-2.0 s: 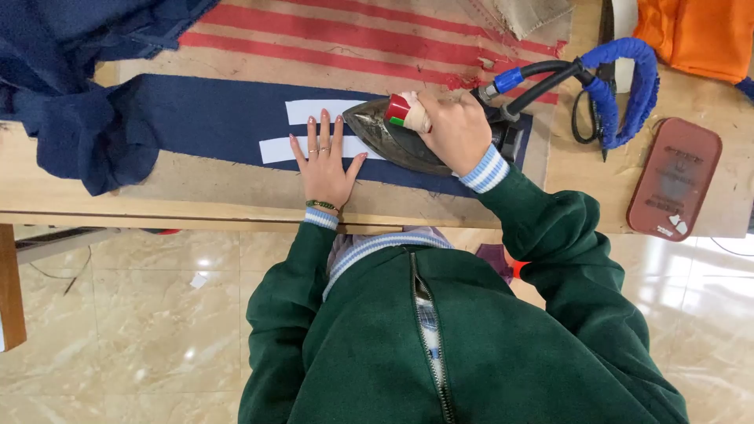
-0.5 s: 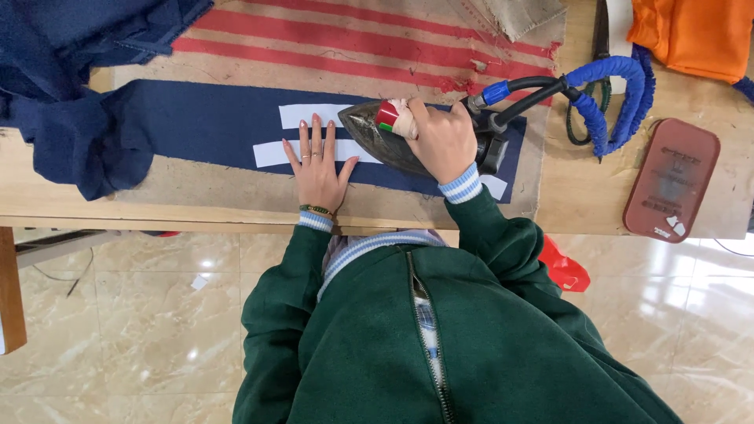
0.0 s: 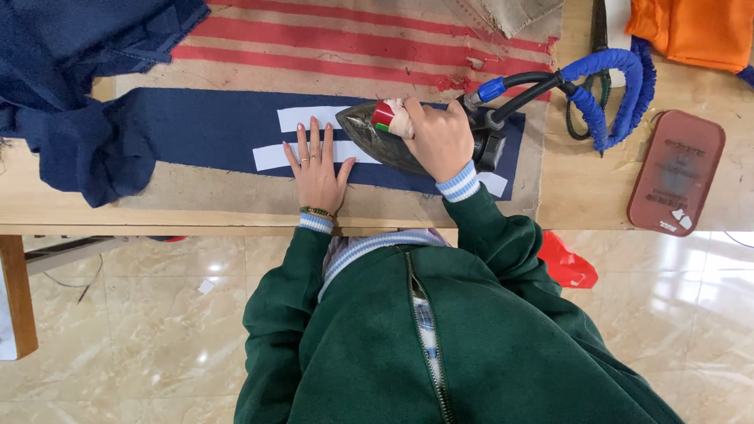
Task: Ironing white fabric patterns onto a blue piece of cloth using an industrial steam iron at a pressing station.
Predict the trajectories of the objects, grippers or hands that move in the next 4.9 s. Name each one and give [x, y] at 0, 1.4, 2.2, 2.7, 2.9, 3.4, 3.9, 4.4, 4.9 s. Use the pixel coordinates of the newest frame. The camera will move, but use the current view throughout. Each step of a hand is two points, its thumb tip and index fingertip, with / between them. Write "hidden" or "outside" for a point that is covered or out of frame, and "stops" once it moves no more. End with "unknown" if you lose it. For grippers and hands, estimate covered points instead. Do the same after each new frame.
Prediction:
right hand: [413, 125]/[408, 108] [409, 126]/[408, 106] [397, 125]/[410, 103] [407, 126]/[406, 105] [409, 123]/[408, 111] [411, 126]/[407, 104] [408, 126]/[405, 104] [400, 125]/[410, 105] [397, 127]/[409, 107]

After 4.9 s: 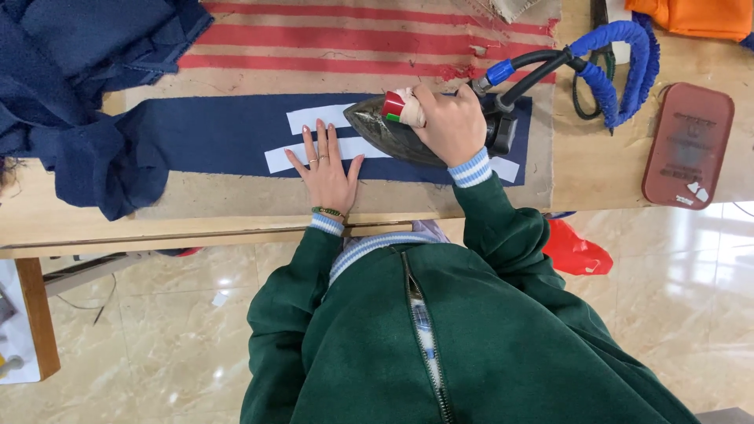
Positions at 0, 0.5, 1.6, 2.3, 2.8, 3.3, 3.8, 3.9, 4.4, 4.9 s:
steam iron with blue hose: [429, 126] [430, 125] [429, 126] [432, 125] [469, 134] [498, 142] [485, 138] [477, 134] [452, 121] [452, 122]
right hand: [407, 117]/[419, 95] [408, 115]/[419, 94] [408, 116]/[419, 94] [409, 111]/[425, 98] [455, 125]/[465, 104] [485, 137]/[494, 117] [476, 127]/[481, 112] [466, 124]/[471, 107] [433, 109]/[445, 89] [432, 109]/[446, 90]

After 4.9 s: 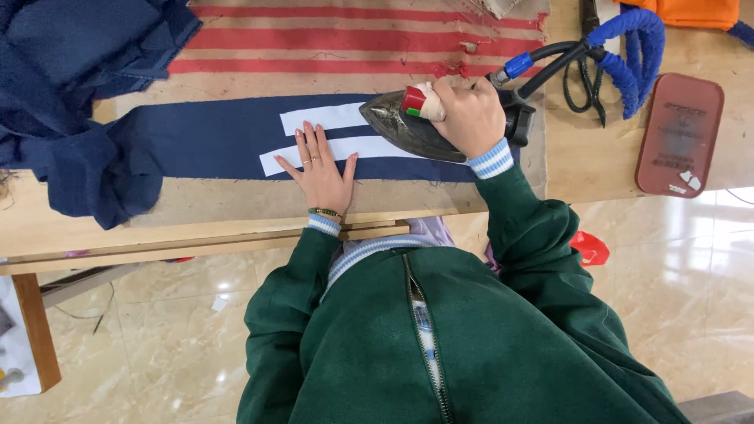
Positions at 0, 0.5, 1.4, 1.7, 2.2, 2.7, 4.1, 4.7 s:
steam iron with blue hose: [445, 120] [444, 122] [497, 140] [517, 154] [518, 151] [494, 151] [419, 126] [426, 129]
right hand: [425, 108]/[438, 88] [426, 108]/[439, 89] [484, 134]/[492, 117] [508, 149]/[516, 142] [514, 140]/[518, 142] [487, 142]/[488, 140] [412, 115]/[408, 93] [407, 124]/[414, 99]

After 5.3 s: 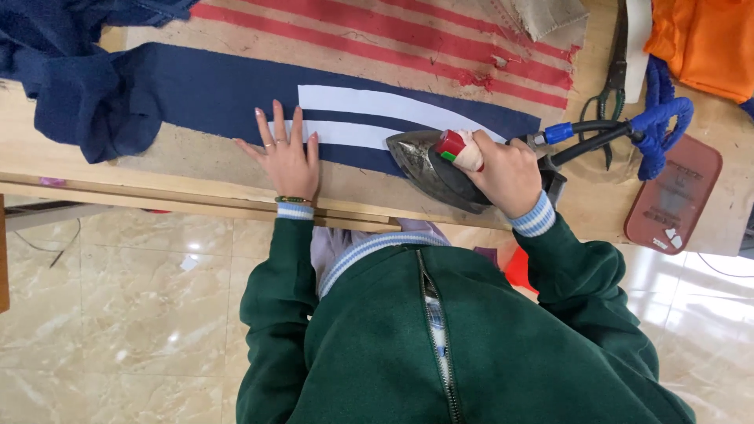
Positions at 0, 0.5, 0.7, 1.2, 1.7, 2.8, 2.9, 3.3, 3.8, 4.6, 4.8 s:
steam iron with blue hose: [472, 168] [414, 142] [383, 124] [357, 112] [356, 110] [376, 113] stops
left hand: [315, 131]/[298, 106] [300, 142]/[291, 124] [299, 143]/[291, 126] [297, 144]/[290, 128] [297, 145]/[288, 129] [296, 144]/[286, 128] [296, 144]/[286, 129] [295, 144]/[290, 131] [322, 156]/[321, 149] [343, 212]/[316, 152] [340, 210]/[318, 163]
right hand: [457, 162]/[474, 146] [402, 139]/[407, 112] [373, 118]/[371, 90] [347, 105]/[346, 80] [349, 99]/[348, 80] [362, 108]/[363, 76] [364, 108]/[365, 82] [362, 102]/[362, 78] [360, 101]/[360, 79] [356, 105]/[358, 78] [354, 103]/[359, 74]

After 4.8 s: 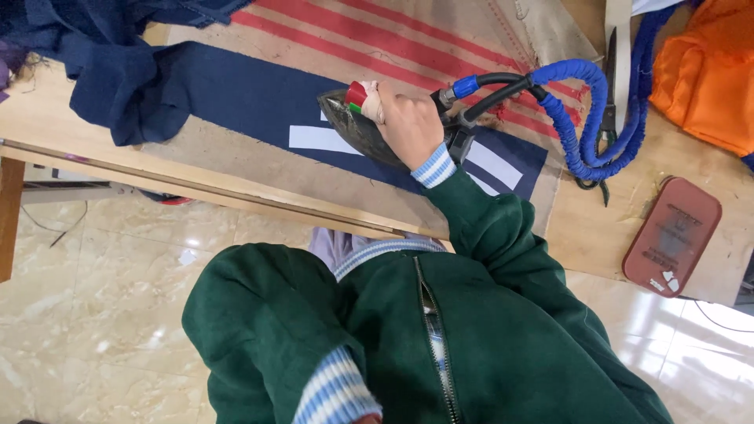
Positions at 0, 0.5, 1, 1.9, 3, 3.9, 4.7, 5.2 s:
steam iron with blue hose: [391, 125] [390, 123] [390, 126] [391, 124] [460, 156] [394, 137] [337, 123] [336, 125]
left hand: [359, 205]/[346, 158] [319, 185]/[313, 159] [343, 169]/[340, 147] [336, 160]/[338, 144] [347, 155]/[337, 137] [291, 158]/[277, 141] [282, 167]/[276, 156] [413, 209]/[414, 190]
right hand: [375, 115]/[383, 89] [380, 110]/[379, 88] [378, 111]/[377, 91] [379, 115]/[379, 85] [448, 154]/[452, 130] [384, 130]/[378, 110] [323, 120]/[310, 96] [325, 117]/[310, 93]

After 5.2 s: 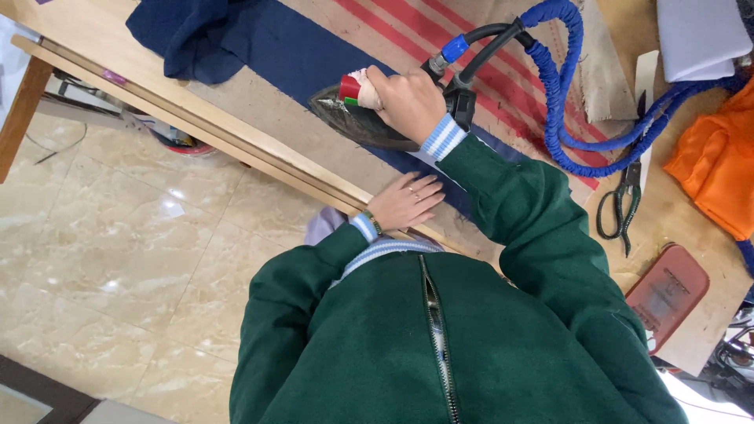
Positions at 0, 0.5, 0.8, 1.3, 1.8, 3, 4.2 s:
steam iron with blue hose: [389, 113] [397, 118] [411, 123] [415, 127] [395, 119] [392, 117] [413, 127]
right hand: [378, 103]/[374, 75] [385, 105]/[382, 79] [399, 115]/[397, 88] [406, 124]/[399, 102] [381, 108]/[380, 82] [379, 104]/[380, 81] [403, 117]/[401, 93]

